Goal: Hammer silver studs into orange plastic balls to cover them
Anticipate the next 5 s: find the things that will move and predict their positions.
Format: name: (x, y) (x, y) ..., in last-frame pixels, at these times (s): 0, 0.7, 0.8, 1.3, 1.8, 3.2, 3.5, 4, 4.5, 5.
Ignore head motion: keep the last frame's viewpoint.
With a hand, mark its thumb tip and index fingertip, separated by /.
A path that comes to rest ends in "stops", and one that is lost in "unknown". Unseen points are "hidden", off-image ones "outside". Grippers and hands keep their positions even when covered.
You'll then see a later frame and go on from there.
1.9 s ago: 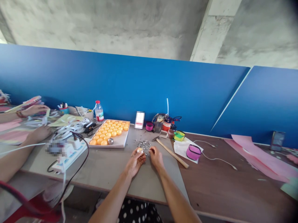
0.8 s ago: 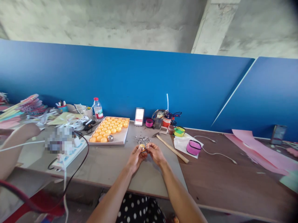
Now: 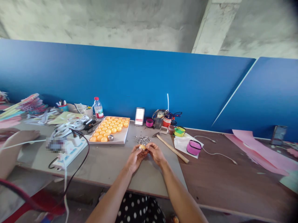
left hand: (143, 149)/(142, 145) (142, 149)/(141, 145) (142, 149)/(141, 145) (142, 149)/(141, 145) (144, 149)/(142, 145) (137, 145)/(140, 147) (137, 146)/(140, 147) (140, 146)/(142, 148) (142, 146)/(143, 147) (144, 148)/(145, 147)

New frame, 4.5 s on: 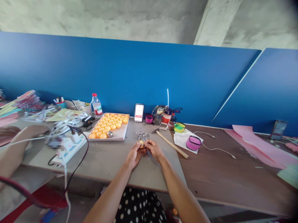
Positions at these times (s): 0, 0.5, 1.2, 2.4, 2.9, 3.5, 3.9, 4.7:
right hand: (145, 144)/(145, 145) (145, 145)/(147, 145) (144, 146)/(146, 145) (151, 145)/(149, 145) (148, 141)/(147, 142) (143, 145)/(143, 145) stops

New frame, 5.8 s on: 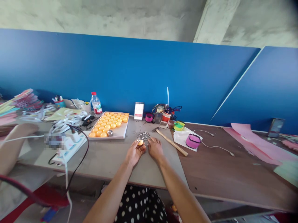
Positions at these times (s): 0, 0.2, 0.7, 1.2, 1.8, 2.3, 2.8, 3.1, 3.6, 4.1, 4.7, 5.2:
right hand: (149, 144)/(147, 140) (147, 143)/(145, 136) (150, 144)/(147, 143) (151, 143)/(149, 142) (156, 140)/(154, 138) (155, 145)/(152, 146) (150, 139)/(150, 139) (147, 142)/(147, 140) (145, 143)/(145, 143) (145, 144)/(146, 145) (144, 144)/(147, 144) (151, 144)/(150, 142)

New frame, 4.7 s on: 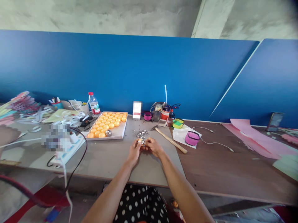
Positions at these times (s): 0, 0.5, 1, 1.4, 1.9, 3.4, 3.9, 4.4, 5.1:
left hand: (142, 142)/(142, 139) (139, 140)/(139, 137) (143, 144)/(140, 138) (145, 146)/(142, 140) (139, 141)/(138, 139) stops
right hand: (143, 143)/(146, 143) (150, 143)/(149, 141) (150, 140)/(148, 142) (149, 144)/(147, 142) (149, 143)/(147, 140) (143, 142)/(143, 141) stops

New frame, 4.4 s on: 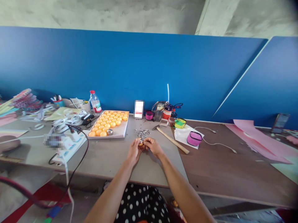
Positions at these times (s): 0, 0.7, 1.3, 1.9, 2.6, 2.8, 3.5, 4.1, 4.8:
right hand: (144, 143)/(144, 143) (144, 143)/(144, 143) (144, 143)/(144, 144) (144, 142)/(146, 143) (150, 142)/(147, 141) (151, 141)/(149, 142) (150, 137)/(149, 137) (145, 141)/(145, 140) (145, 142)/(145, 143)

